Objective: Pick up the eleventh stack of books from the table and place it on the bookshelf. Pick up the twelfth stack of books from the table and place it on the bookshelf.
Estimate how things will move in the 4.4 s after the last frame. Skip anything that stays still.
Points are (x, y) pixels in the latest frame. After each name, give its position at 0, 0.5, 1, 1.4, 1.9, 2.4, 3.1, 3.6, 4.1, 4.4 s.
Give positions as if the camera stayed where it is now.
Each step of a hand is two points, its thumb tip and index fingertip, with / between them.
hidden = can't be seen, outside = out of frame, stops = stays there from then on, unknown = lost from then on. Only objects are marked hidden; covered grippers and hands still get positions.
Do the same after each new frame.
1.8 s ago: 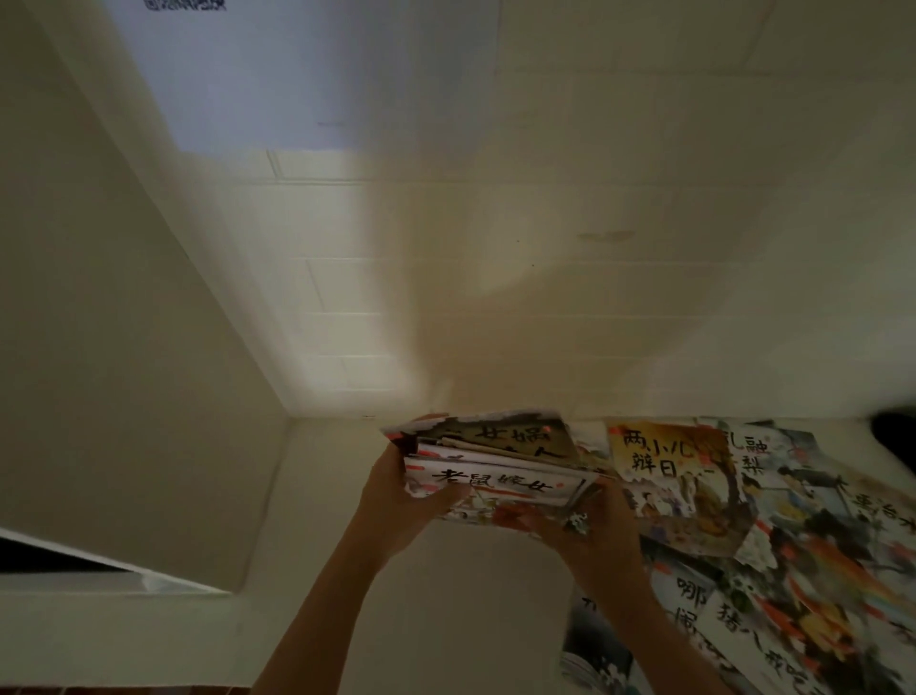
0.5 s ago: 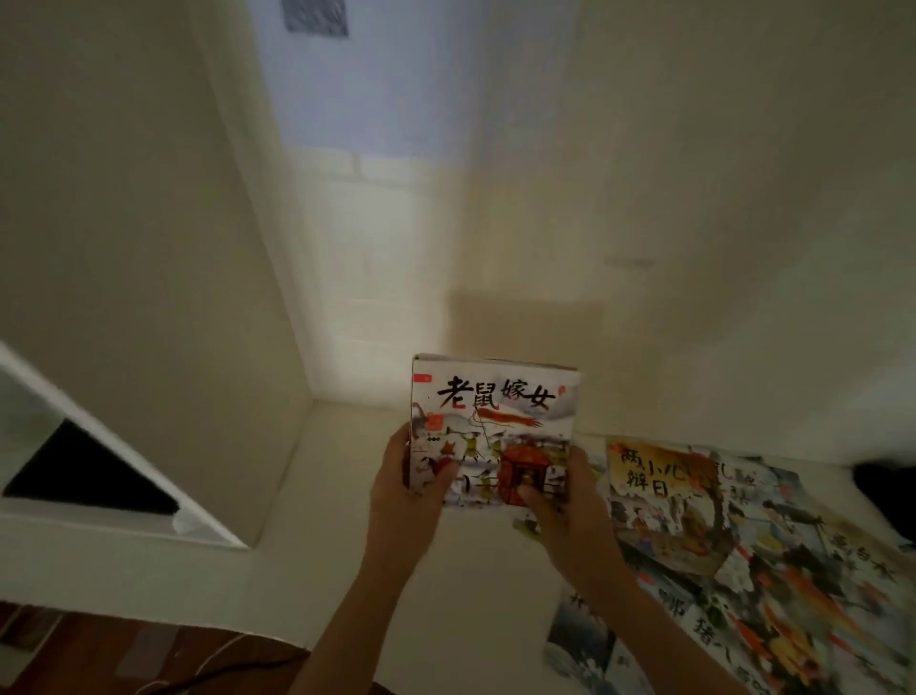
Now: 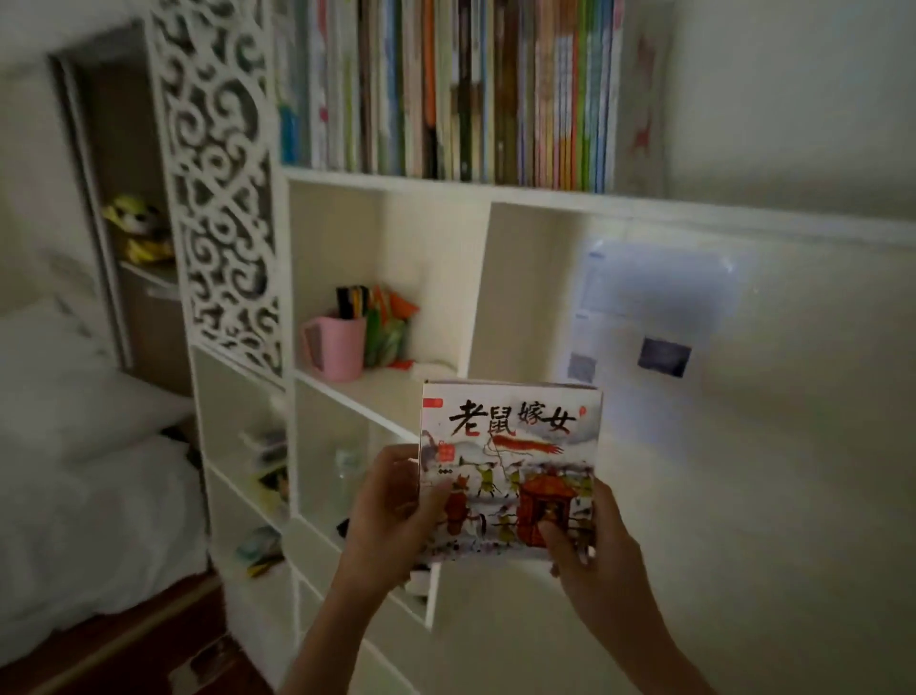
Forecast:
stack of picture books with red sedan chair cover: (508, 471) (738, 3) (693, 123) (644, 124) (644, 107) (649, 115) hidden hidden hidden hidden
left hand: (446, 484)/(434, 462) (631, 29)/(583, 17) (660, 116)/(643, 95) (630, 159)/(615, 89) (624, 172)/(636, 50) (609, 172)/(627, 48) (657, 660)/(661, 625) outside outside outside
right hand: (542, 526)/(562, 482) (773, 106)/(841, 24) (708, 184)/(707, 151) (657, 178)/(652, 160) (602, 191)/(608, 176) (626, 189)/(620, 167) (730, 694)/(721, 684) outside outside outside

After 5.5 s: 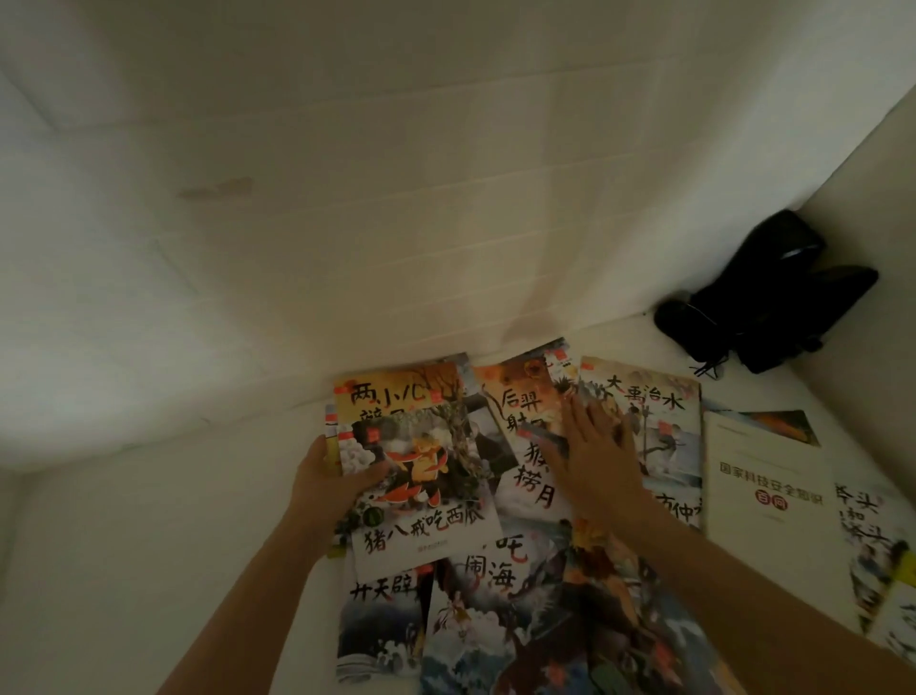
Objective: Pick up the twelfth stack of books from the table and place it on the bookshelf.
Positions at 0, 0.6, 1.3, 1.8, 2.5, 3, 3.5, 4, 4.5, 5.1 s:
bunch of picture books with orange and dark blue covers: (415, 461) (379, 463) (308, 450) (391, 481) (375, 438) (389, 454) (343, 498) (309, 501) stops
bunch of picture books with monkey and robed men covers: (641, 418) (641, 418) (641, 418) (641, 418) (641, 418) (641, 418) (641, 418) (566, 425) (567, 421) (551, 387)
left hand: (396, 467)/(368, 442) (361, 483)/(336, 449) (256, 492)/(237, 455) (333, 507)/(321, 484) (333, 475)/(322, 444) (360, 496)/(320, 448) (318, 481)/(272, 443) (520, 441)/(457, 421) (534, 401)/(474, 402) (545, 417)/(513, 366)
right hand: (541, 433)/(566, 391) (517, 434)/(542, 399) (383, 632)/(415, 611) (475, 485)/(475, 439) (406, 477)/(423, 444) (414, 480)/(431, 461) (393, 484)/(406, 464) (593, 445)/(646, 408) (594, 441)/(674, 389) (616, 426)/(651, 386)

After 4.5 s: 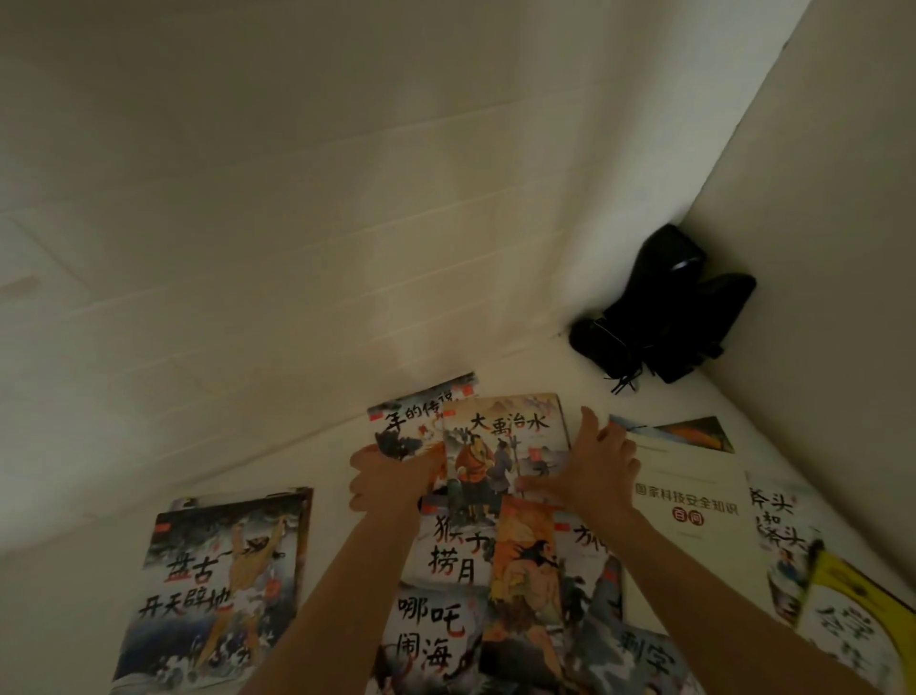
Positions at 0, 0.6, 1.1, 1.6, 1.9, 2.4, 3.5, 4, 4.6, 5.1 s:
bunch of picture books with monkey and robed men covers: (490, 456) (463, 427) (431, 358) (384, 377) (369, 376) (460, 485) (260, 556) (198, 586) stops
bunch of picture books with grey and purple covers: (458, 638) (458, 638) (458, 638) (458, 638) (458, 638) (458, 638) (458, 638) (458, 638) (469, 681) (470, 622)
left hand: (445, 444)/(388, 451) (450, 463)/(414, 413) (404, 406)/(363, 336) (359, 409)/(336, 352) (320, 403)/(294, 342) (381, 473)/(377, 432) (216, 569)/(198, 532) (251, 688)/(225, 633) (423, 691)/(334, 677) (430, 599)/(404, 594)
right hand: (511, 477)/(587, 411) (523, 463)/(562, 413) (484, 480)/(495, 429) (482, 465)/(484, 422) (564, 412)/(569, 370) (532, 458)/(544, 436) (294, 593)/(334, 521) (358, 619)/(372, 573) outside/(553, 637) outside/(569, 605)

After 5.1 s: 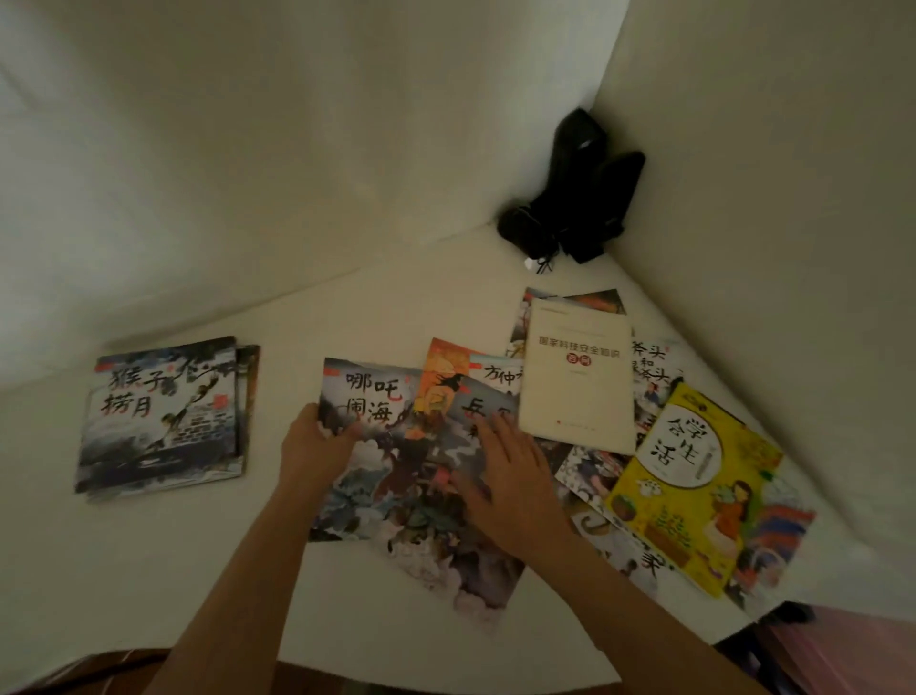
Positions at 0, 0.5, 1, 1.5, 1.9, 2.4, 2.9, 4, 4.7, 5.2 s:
bunch of picture books with grey and purple covers: (401, 451) (441, 430) (402, 407) (310, 368) (191, 401) (192, 437) (218, 405) (192, 417) (189, 396) (189, 396)
cream paperback book: (578, 373) (578, 373) (578, 373) (578, 373) (578, 373) (578, 373) (578, 373) (578, 373) (549, 366) (625, 404)
yellow illustrated book: (693, 484) (693, 484) (693, 484) (693, 484) (693, 484) (693, 484) (693, 484) (693, 484) (617, 495) (616, 521)
left hand: (361, 420)/(341, 421) (447, 413)/(401, 392) (402, 393)/(365, 378) (276, 364)/(243, 351) (154, 393)/(134, 377) (143, 425)/(135, 401) (152, 428)/(131, 382) (140, 413)/(111, 373) (528, 382)/(488, 344) (570, 414)/(568, 384)
right hand: (454, 467)/(474, 419) (473, 479)/(493, 438) (469, 434)/(476, 403) (372, 402)/(383, 364) (305, 481)/(353, 382) (299, 407)/(302, 381) (225, 365)/(283, 302) (205, 392)/(252, 352) (640, 492)/(696, 463) (664, 483)/(697, 456)

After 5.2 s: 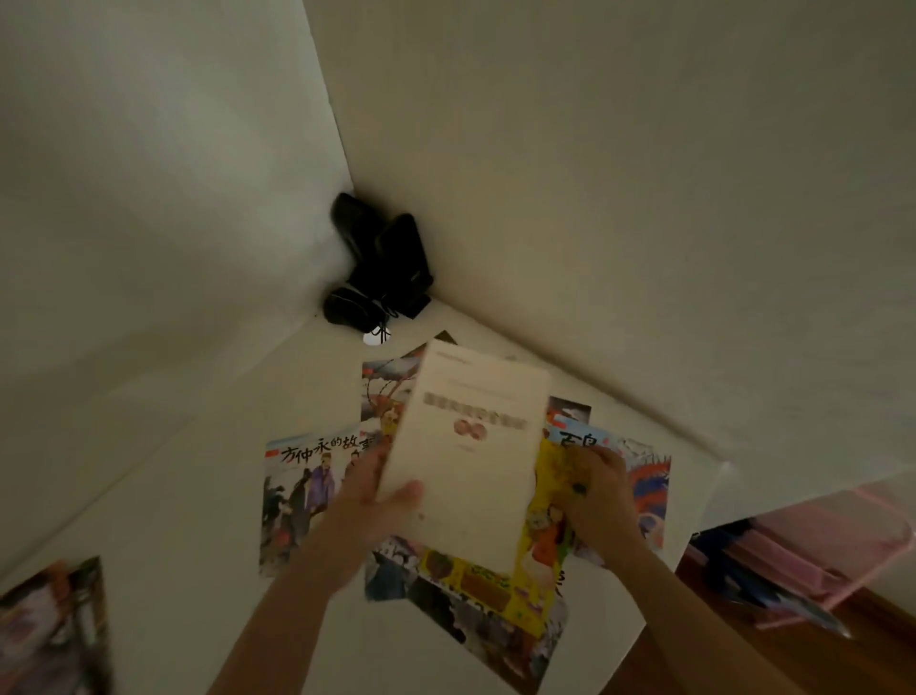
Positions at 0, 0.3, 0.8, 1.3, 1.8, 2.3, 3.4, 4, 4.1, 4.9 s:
cream paperback book: (465, 451) (504, 519) (414, 511) (158, 548) stops
yellow illustrated book: (522, 552) (577, 494) (403, 484) (227, 475) stops
bunch of picture books with elephant cover: (386, 516) (386, 516) (386, 516) (386, 516) (457, 492) (463, 479) (448, 494) (397, 498) (388, 501) (342, 511)
left hand: (422, 485)/(413, 455) (464, 533)/(432, 495) (384, 512)/(357, 483) (148, 569)/(95, 564) (330, 487)/(260, 463) (291, 369)/(284, 355) (431, 452)/(361, 448) (359, 434)/(344, 422) (344, 441)/(329, 425) (296, 486)/(272, 465)
right hand: (553, 490)/(571, 449) (562, 508)/(590, 473) (463, 499)/(475, 462) (199, 534)/(215, 513) (462, 434)/(472, 418) (544, 466)/(595, 424) (477, 425)/(506, 405) (406, 435)/(412, 399) (402, 433)/(426, 394) (497, 453)/(483, 436)

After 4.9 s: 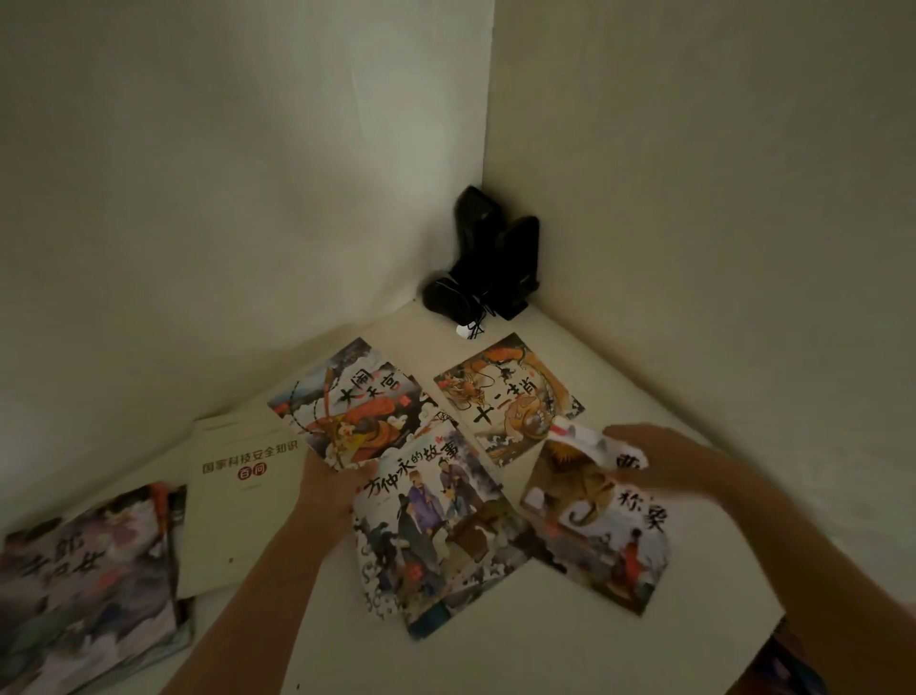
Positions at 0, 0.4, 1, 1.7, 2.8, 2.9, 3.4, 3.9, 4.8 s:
bunch of picture books with elephant cover: (422, 494) (429, 494) (415, 480) (441, 423) (504, 386) (505, 393) (393, 444) outside (59, 603)
left hand: (384, 459)/(361, 435) (376, 426)/(370, 424) (384, 460)/(347, 435) (401, 428)/(372, 378) (492, 409)/(456, 411) (488, 399)/(462, 414) (373, 450)/(356, 430) (3, 605)/outside (87, 583)/(66, 593)
right hand: (601, 473)/(587, 452) (444, 439)/(429, 432) (450, 488)/(487, 429) (468, 448)/(479, 414) (529, 383)/(546, 371) (527, 389)/(542, 375) (434, 448)/(445, 396) (70, 579)/(105, 540) (136, 576)/(176, 533)

